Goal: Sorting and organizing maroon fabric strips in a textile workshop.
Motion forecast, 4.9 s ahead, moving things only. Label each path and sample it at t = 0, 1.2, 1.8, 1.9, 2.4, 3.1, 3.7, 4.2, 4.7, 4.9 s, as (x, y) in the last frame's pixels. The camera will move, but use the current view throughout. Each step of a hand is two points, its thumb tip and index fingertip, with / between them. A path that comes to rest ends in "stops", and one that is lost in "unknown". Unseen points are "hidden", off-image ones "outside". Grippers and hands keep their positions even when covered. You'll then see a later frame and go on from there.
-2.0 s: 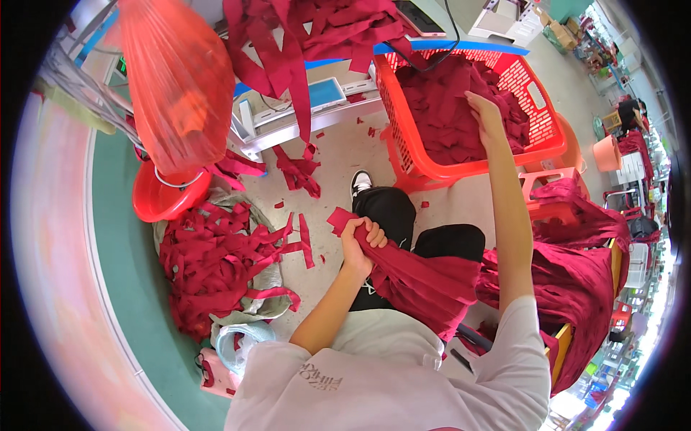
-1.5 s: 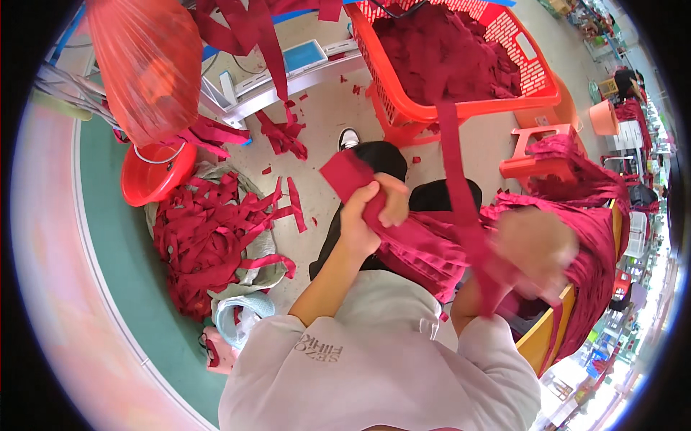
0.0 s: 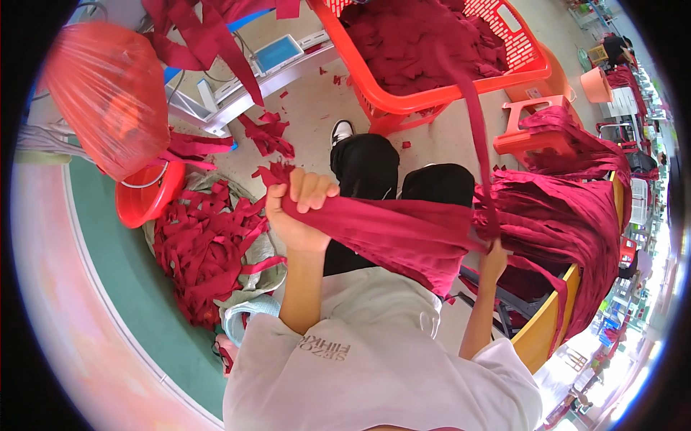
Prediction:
bundle of maroon fabric strips: (389, 232) (413, 232) (405, 244) (405, 262) (419, 239) (413, 230) stops
maroon fabric strip: hidden hidden (424, 152) (411, 172) (478, 174) (474, 166) (469, 150) hidden hidden hidden
left hand: (282, 186)/(292, 202) (350, 172)/(355, 181) (362, 162)/(405, 183) (375, 160)/(421, 181) (405, 185)/(404, 198) (355, 161)/(362, 185) (351, 166)/(355, 185) stops
right hand: (482, 249)/(487, 248) (416, 50)/(412, 46) (468, 250)/(449, 253) (444, 264)/(435, 264) (464, 278)/(466, 280) (441, 288)/(441, 288) (472, 178)/(465, 177) (495, 137)/(495, 128) (413, 59)/(423, 45) (417, 55)/(423, 36)

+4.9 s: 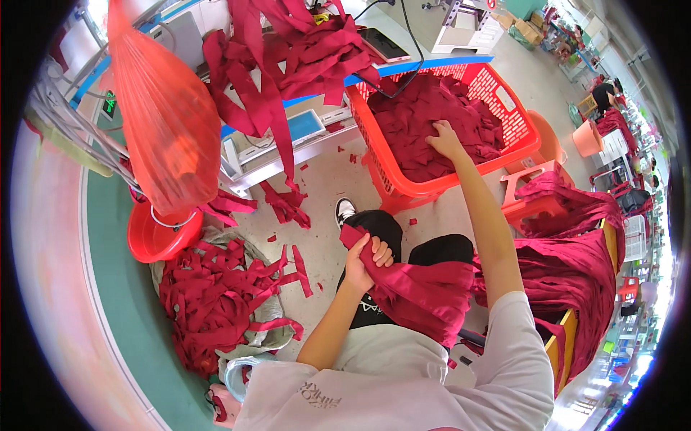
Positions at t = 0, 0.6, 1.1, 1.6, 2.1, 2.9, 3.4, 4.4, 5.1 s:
bundle of maroon fabric strips: (419, 291) (418, 293) (419, 290) (417, 288) (409, 303) (411, 302) (408, 306) (413, 292) (419, 290)
maroon fabric strip: hidden hidden hidden (517, 199) (424, 218) (429, 223) (421, 231) hidden hidden
left hand: (368, 234)/(371, 252) (371, 238)/(374, 254) (378, 248)/(384, 251) (383, 239)/(391, 241) (386, 282)/(399, 242) (341, 249)/(389, 235) (383, 246)/(399, 247) (351, 240)/(353, 250) (366, 236)/(368, 246)
right hand: (426, 140)/(431, 122) (419, 127)/(422, 109) (427, 119)/(432, 102) (597, 251)/(590, 233) (382, 259)/(379, 234) (411, 254)/(410, 260) (400, 277)/(404, 278) (453, 332)/(457, 326) (425, 145)/(425, 142)

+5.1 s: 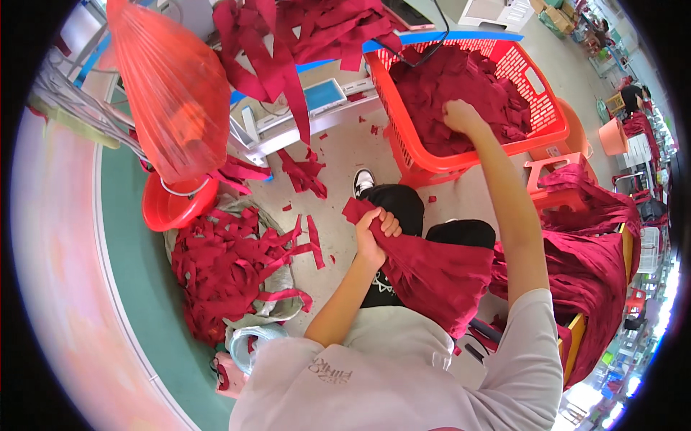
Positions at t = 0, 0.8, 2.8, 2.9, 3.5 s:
bundle of maroon fabric strips: (430, 272) (433, 277) (449, 294) (449, 293) (433, 301)
maroon fabric strip: hidden (509, 213) (436, 246) (436, 247) (430, 242)
left hand: (378, 210)/(380, 221) (390, 214)/(402, 216) (452, 259)/(447, 257) (452, 260)/(447, 257) (402, 220)/(448, 233)
right hand: (445, 118)/(446, 116) (589, 282)/(586, 267) (472, 247)/(464, 248) (467, 241)/(458, 245) (448, 253)/(440, 257)

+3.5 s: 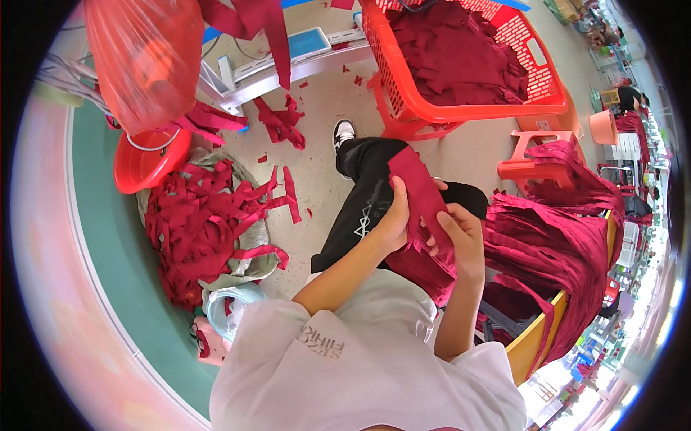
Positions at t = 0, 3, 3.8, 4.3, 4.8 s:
bundle of maroon fabric strips: (423, 264) (528, 427) (581, 277) (558, 241) (558, 243)
right hand: (442, 214)/(434, 217) outside (596, 343)/(604, 336) (596, 288)/(602, 278) (590, 272)/(593, 260)

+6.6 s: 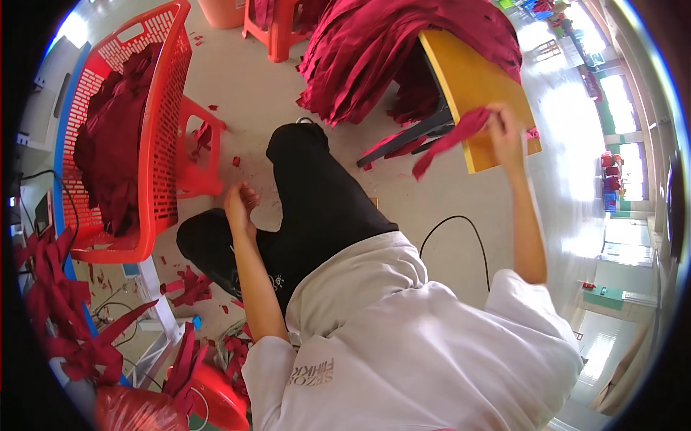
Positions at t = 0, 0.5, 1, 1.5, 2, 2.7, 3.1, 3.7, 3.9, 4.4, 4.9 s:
maroon fabric strip: (473, 122) (434, 116) (447, 114) stops
maroon fabric strip: hidden hidden hidden hidden (196, 234) (325, 202) (344, 222) (291, 239) (258, 241) (282, 216) (331, 200)
left hand: (232, 187)/(242, 187) (227, 194)/(236, 193) (227, 193)/(236, 189) (220, 205)/(228, 202) (192, 265)/(199, 235) (194, 175)/(202, 185) (175, 182)/(186, 189) (182, 216)/(192, 214) (202, 210)/(215, 208) (179, 222)/(188, 221) (206, 193)/(215, 197)
right hand: (488, 111)/(485, 106) (449, 113)/(448, 101) (252, 203)/(246, 199) (118, 231)/(117, 225) (255, 254)/(247, 254) (397, 208)/(402, 201) (464, 219)/(461, 225) (338, 190)/(336, 179) (269, 253)/(259, 231) (343, 207)/(346, 209) (421, 194)/(420, 194)

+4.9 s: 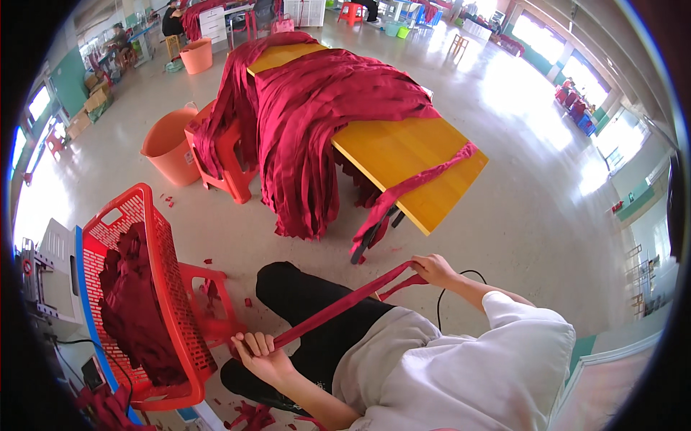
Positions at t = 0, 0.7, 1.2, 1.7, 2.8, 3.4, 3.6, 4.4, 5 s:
maroon fabric strip: (335, 309) (344, 317) (351, 309) (329, 330) (294, 387) (322, 371) (321, 369) stops
left hand: (234, 338)/(242, 339) (284, 332)/(307, 345) (299, 313)/(316, 289) (258, 320)/(257, 308) (283, 398)/(298, 375) (261, 378)/(269, 373) (259, 377)/(267, 370) (258, 377)/(267, 370) (259, 370)/(268, 364)
right hand: (413, 265)/(413, 265) (401, 285)/(399, 282) (392, 332)/(380, 334) (394, 327)/(383, 329) (307, 395)/(311, 394) (374, 277)/(372, 272) (441, 291)/(440, 275) (490, 308)/(496, 296) (463, 316)/(472, 303)

